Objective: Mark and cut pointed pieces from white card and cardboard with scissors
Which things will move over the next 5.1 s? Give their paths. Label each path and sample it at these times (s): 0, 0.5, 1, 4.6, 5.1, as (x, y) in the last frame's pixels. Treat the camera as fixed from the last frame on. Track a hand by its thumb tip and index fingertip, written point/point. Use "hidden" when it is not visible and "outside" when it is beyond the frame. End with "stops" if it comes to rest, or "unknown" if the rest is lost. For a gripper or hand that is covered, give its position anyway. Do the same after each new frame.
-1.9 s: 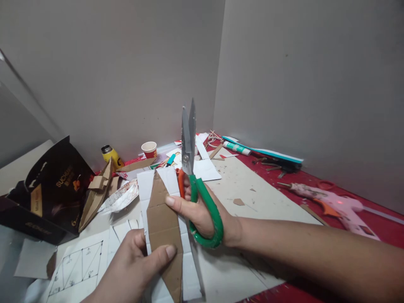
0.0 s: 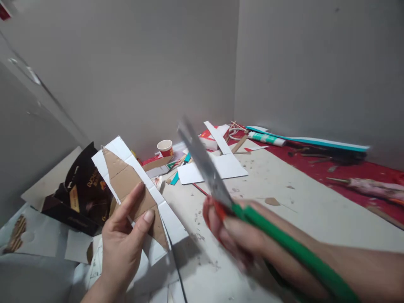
green and orange handled scissors: (227, 202) (217, 228) (206, 256) hidden hidden
pointed brown cardboard template: (133, 194) (117, 195) (123, 200) (142, 214) (143, 214)
white card piece: (144, 181) (128, 181) (133, 184) (143, 188) (143, 188)
left hand: (149, 209)/(135, 187) (134, 205)/(116, 186) (139, 208)/(120, 189) (156, 218)/(142, 197) (159, 219)/(141, 196)

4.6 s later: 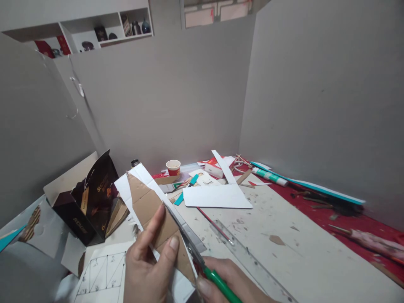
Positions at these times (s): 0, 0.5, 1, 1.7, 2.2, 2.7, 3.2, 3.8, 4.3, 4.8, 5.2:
green and orange handled scissors: hidden hidden (205, 264) (205, 264) (205, 255) (206, 256) (208, 256) (214, 255) (224, 255) stops
pointed brown cardboard template: (158, 224) (159, 224) (160, 226) (162, 227) (170, 233) (172, 234) (172, 234) (174, 233) (177, 231) (178, 229) (178, 228)
white card piece: (161, 199) (162, 199) (161, 197) (162, 198) (161, 189) (162, 189) (163, 189) (167, 188) (175, 186) (177, 184) (177, 183)
left hand: (171, 231)/(158, 207) (174, 232)/(159, 206) (176, 234)/(161, 208) (178, 235)/(164, 210) (184, 245)/(171, 216) (185, 247)/(173, 217) (186, 249)/(174, 218) (187, 252)/(177, 217) (191, 254)/(183, 219) stops

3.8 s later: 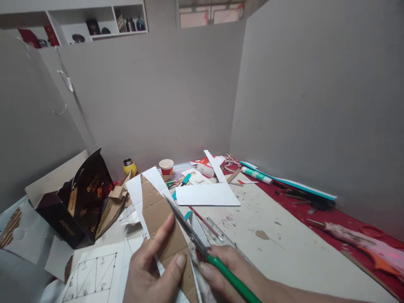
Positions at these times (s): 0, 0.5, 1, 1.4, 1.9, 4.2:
green and orange handled scissors: (205, 252) (214, 251) (217, 251) (216, 251) (216, 251) (219, 253)
pointed brown cardboard template: (165, 232) (169, 230) (169, 228) (170, 227) (174, 230) (174, 234)
white card piece: (160, 187) (167, 185) (169, 183) (170, 182) (173, 183) (172, 187)
left hand: (178, 251)/(169, 216) (182, 252)/(174, 218) (183, 253)/(177, 218) (183, 254)/(176, 218) (188, 261)/(182, 223) (187, 258)/(178, 224)
right hand: (199, 269)/(182, 275) (211, 263)/(192, 273) (215, 266)/(205, 284) (215, 266)/(209, 281) (213, 265)/(205, 279) (226, 277)/(219, 278)

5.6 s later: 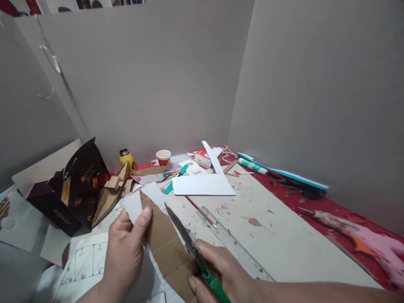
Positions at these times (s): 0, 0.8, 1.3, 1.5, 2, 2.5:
green and orange handled scissors: (199, 259) (215, 255) (212, 252) (210, 250) (215, 250) (214, 249)
white card piece: (155, 195) (154, 195) (154, 195) (153, 195) (136, 206) (137, 206)
left hand: (146, 207)/(145, 192) (145, 205)/(143, 191) (146, 204)/(142, 188) (146, 205)/(143, 191) (150, 206)/(148, 192) (152, 206)/(152, 196)
right hand: (190, 287)/(195, 275) (218, 278)/(233, 301) unknown

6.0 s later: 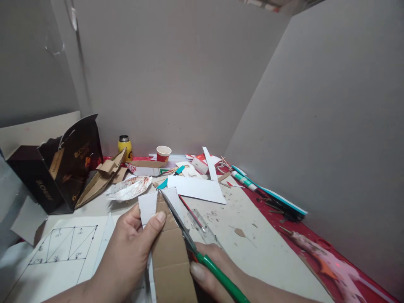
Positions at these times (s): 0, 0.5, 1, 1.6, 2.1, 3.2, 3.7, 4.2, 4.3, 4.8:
green and orange handled scissors: hidden hidden (196, 250) (212, 197) (252, 178) (231, 221) (252, 242) stops
pointed brown cardboard template: (169, 252) (170, 253) (170, 253) (171, 286) (170, 185) (143, 189) (178, 239) (181, 230) (180, 229) (182, 226)
white card piece: (149, 209) (149, 210) (151, 207) (173, 233) (161, 206) (150, 172) (183, 203) (168, 210) (168, 207) (170, 210)
left hand: (168, 207)/(169, 198) (170, 208)/(171, 199) (171, 211)/(173, 201) (194, 248)/(203, 240) (157, 198)/(159, 197) (164, 201)/(162, 213) (196, 263)/(193, 269) (196, 247)/(190, 247) (194, 243)/(191, 242) (188, 241)/(186, 250)

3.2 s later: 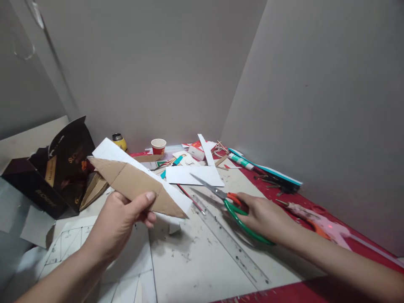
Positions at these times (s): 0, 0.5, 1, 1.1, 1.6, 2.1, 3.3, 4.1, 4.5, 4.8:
green and orange handled scissors: (229, 202) (246, 218) stops
pointed brown cardboard template: (136, 185) (175, 225) (176, 217) (175, 216) (177, 213) (181, 214) (180, 210) (182, 211) stops
white card piece: (140, 168) (177, 192) (163, 201) (162, 199) (165, 200) (183, 170) (193, 238) (198, 239) (201, 240) (201, 242)
left hand: (157, 193)/(157, 204) (192, 244)/(190, 250) (190, 230)/(187, 231) (189, 227)/(188, 227) (184, 226)/(184, 234) (184, 252)/(195, 227) (182, 239)/(190, 236) (188, 242)/(195, 232) (192, 243)/(197, 233) (188, 245)/(193, 239)
right hand: (229, 207)/(233, 208) (194, 201)/(188, 189) (171, 192)/(168, 193) (171, 192)/(168, 191) (175, 193)/(167, 189) (178, 187)/(174, 183) (180, 186)/(173, 182) (181, 188)/(172, 188) stops

